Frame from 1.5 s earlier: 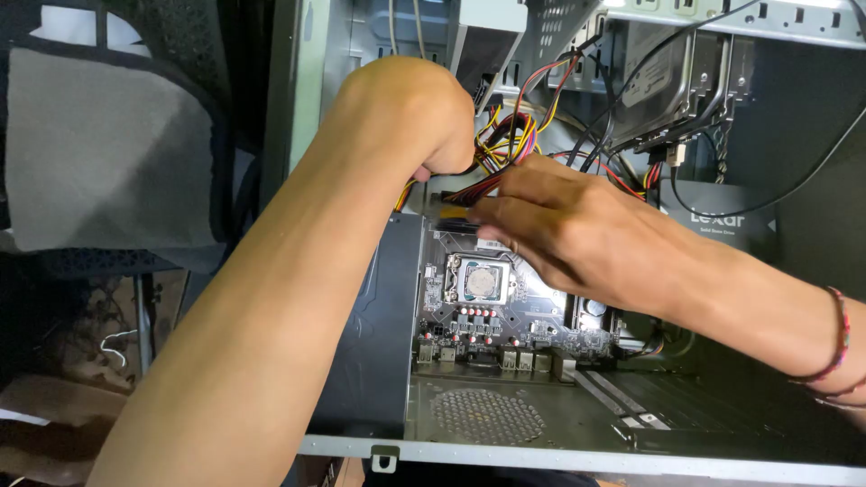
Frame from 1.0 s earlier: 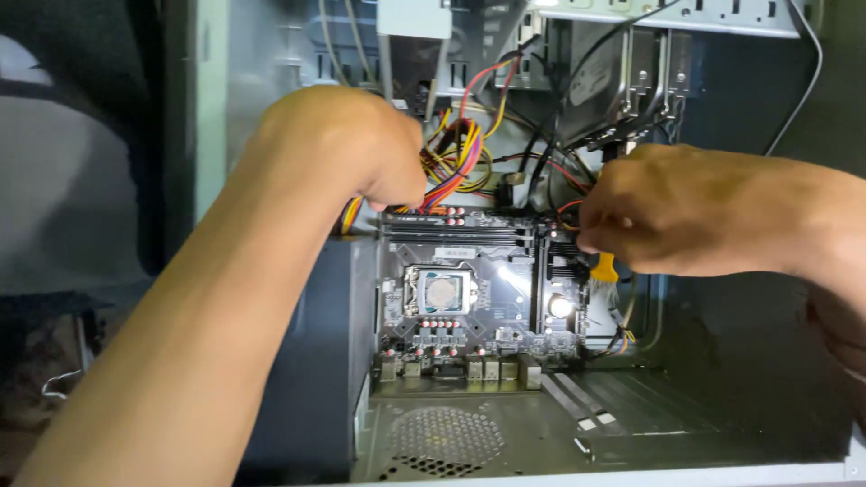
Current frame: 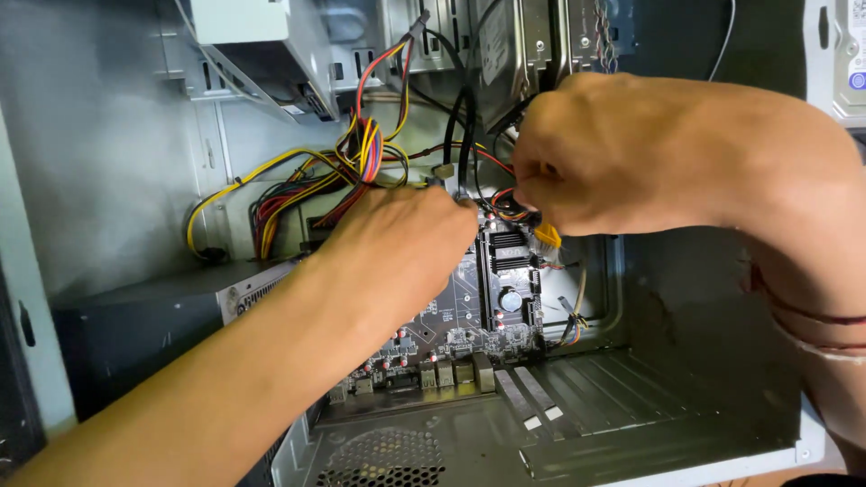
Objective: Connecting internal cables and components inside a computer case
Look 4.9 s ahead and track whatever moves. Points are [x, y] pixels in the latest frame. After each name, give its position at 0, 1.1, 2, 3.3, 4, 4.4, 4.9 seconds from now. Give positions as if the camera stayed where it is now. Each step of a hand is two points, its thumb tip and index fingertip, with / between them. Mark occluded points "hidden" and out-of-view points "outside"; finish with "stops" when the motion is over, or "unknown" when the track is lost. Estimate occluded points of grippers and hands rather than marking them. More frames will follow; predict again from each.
small yellow brush: [545, 231] [564, 253] [571, 256] [572, 257] [521, 248] [525, 263] [525, 260]
left hand: [413, 237]/[441, 246] [445, 241]/[469, 245] [456, 231]/[446, 267] [454, 258]/[440, 277] [302, 257]/[310, 253] [302, 228]/[304, 244] [287, 241]/[278, 274]
right hand: [559, 199]/[605, 178] [563, 220]/[600, 199] [572, 223]/[608, 199] [563, 227]/[606, 202] [511, 211]/[557, 225] [492, 234]/[502, 248] [491, 230]/[511, 249]

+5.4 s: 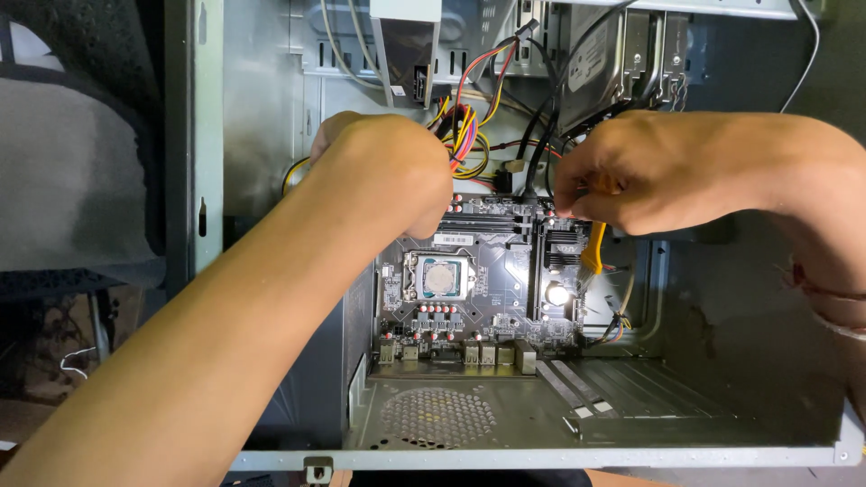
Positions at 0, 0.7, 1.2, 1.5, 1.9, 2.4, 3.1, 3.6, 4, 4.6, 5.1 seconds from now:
small yellow brush: [595, 241] [597, 243] [600, 251] [602, 255] [600, 254] [602, 255] [607, 259] stops
left hand: [400, 215]/[386, 220] [412, 221]/[393, 219] [419, 220]/[395, 221] [412, 210]/[395, 210] [400, 198]/[389, 211] [404, 208]/[387, 220] [386, 211]/[380, 215] [378, 216]/[372, 240] [390, 201]/[381, 211] [400, 202]/[381, 198] [389, 204]/[383, 204]
right hand: [568, 211]/[581, 233] [574, 210]/[581, 233] [589, 210]/[536, 228] [590, 214]/[538, 227] [587, 211]/[540, 230] [596, 212]/[542, 238] [586, 219]/[547, 239] [593, 222]/[551, 242] [599, 221]/[554, 238] [586, 221]/[526, 223] [586, 220]/[531, 229]

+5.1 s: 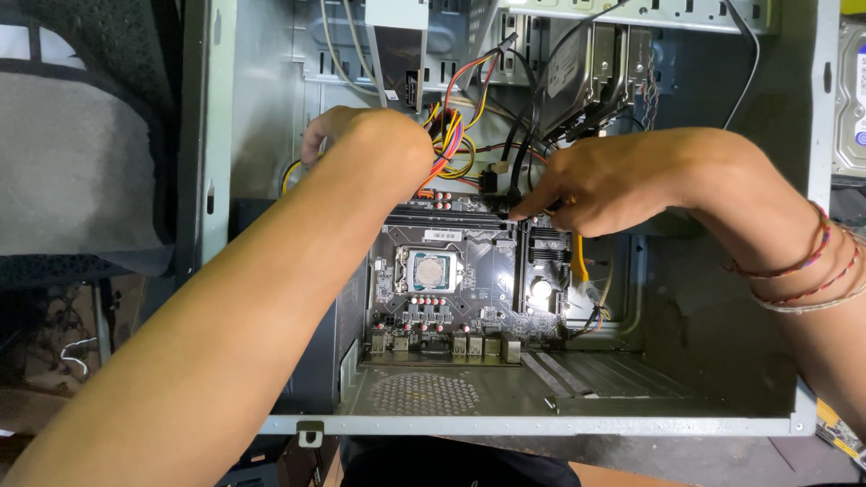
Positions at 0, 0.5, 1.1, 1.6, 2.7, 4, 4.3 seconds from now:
left hand: [381, 201]/[376, 202] [383, 205]/[375, 208] [389, 201]/[378, 201] [384, 208]/[376, 207] [385, 204]/[377, 203] [452, 52]/[347, 73] [430, 131]/[383, 145]
right hand: [559, 213]/[512, 224] [559, 218]/[513, 223] [562, 221]/[521, 225] [560, 222]/[517, 224] [572, 222]/[551, 251] [569, 215]/[543, 247] [562, 215]/[542, 245]

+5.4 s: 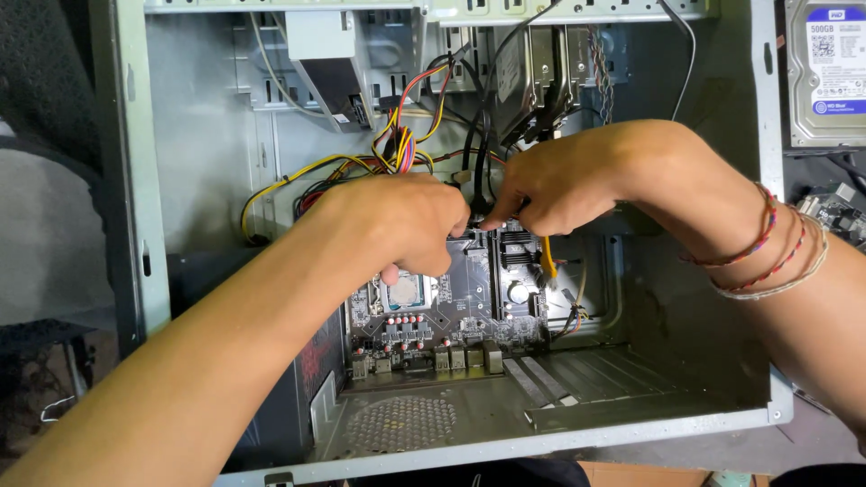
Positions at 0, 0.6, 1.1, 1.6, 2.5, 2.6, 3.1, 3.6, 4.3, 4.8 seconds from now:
small yellow brush: [547, 253] [551, 262] [550, 259] [550, 261] [564, 263] [568, 261] [549, 250] [538, 244] [549, 248] [548, 248]
left hand: [426, 248]/[455, 239] [407, 249]/[403, 258] [401, 253]/[402, 243] [400, 249]/[401, 255] [456, 244]/[471, 236] [449, 242]/[482, 229] [432, 229]/[485, 231] [437, 236]/[464, 212] [409, 258]/[415, 241] [415, 263]/[406, 265]
right hand: [550, 207]/[485, 235] [555, 218]/[484, 253] [526, 215]/[537, 243] [520, 224]/[526, 249] [544, 219]/[553, 236] [563, 230]/[589, 228] [530, 220]/[568, 201] [515, 210]/[558, 213] [525, 213]/[554, 212] [524, 213]/[547, 216]

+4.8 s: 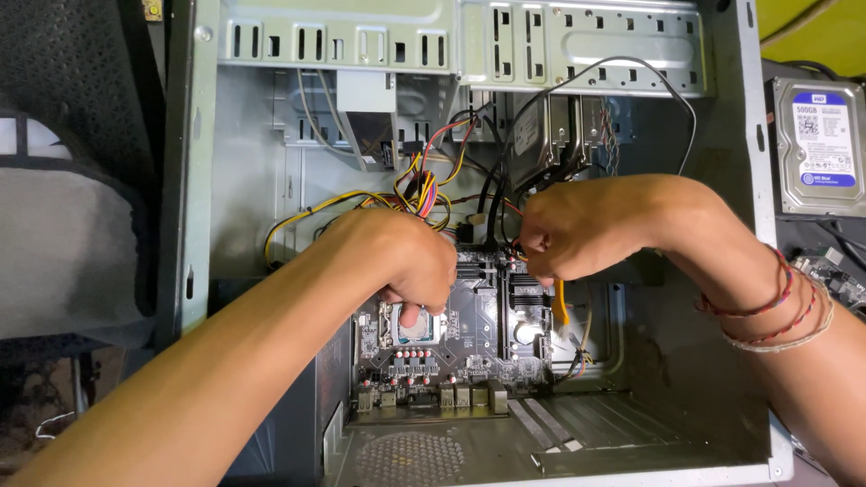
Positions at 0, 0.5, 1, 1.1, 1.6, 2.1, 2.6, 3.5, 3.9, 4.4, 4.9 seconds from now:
small yellow brush: [559, 298] [559, 297] [557, 296] [556, 298] [546, 283] [512, 232] [596, 314] [739, 455] [715, 431] [684, 443] [684, 443]
left hand: [433, 304]/[422, 304] [431, 296]/[420, 305] [428, 298]/[419, 303] [427, 299]/[418, 305] [440, 300]/[416, 303] [489, 269]/[457, 301] [541, 288]/[539, 269] outside [799, 406]/[774, 397] outside [496, 259]/[490, 242]
right hand: [538, 263]/[559, 268] [538, 260]/[556, 267] [532, 261]/[547, 270] [532, 262]/[547, 270] [528, 257]/[543, 269] [507, 242]/[493, 249] [490, 307]/[529, 312] outside outside outside [663, 341]/[661, 319]

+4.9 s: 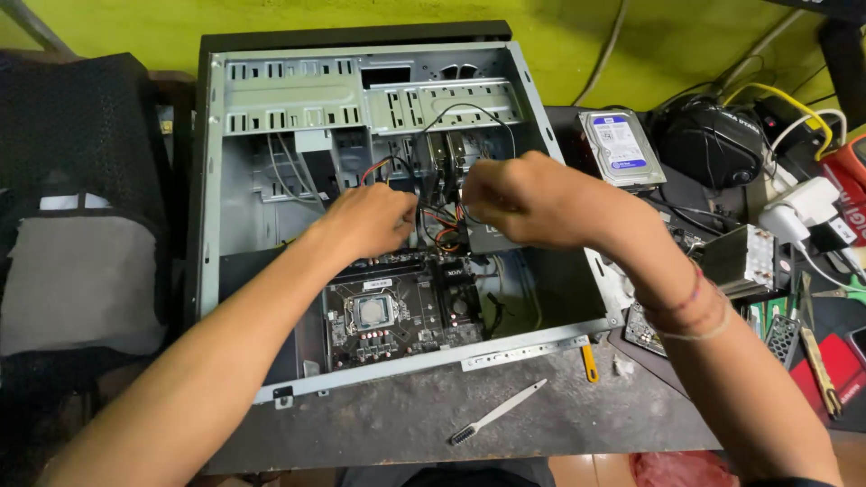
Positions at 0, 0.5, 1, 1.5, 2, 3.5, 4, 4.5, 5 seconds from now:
dark gray Lexar SSD: [490, 233] [483, 235] [466, 251] [474, 186] [475, 188] [473, 193] [468, 205] [467, 207] [474, 202]
left hand: [407, 230]/[403, 225] [424, 249]/[422, 244] [422, 252]/[426, 232] [422, 210]/[431, 211] [435, 207]/[439, 204] [428, 206]/[430, 212] [431, 208]/[436, 214] [436, 218]/[432, 219] [431, 220]/[434, 230]
right hand: [474, 213]/[478, 210] [482, 266]/[499, 220] [461, 285]/[501, 252] [465, 176]/[480, 163] [471, 162]/[485, 158] [472, 181]/[473, 167] [456, 200]/[456, 191] [454, 194]/[456, 198] [462, 188]/[469, 191]

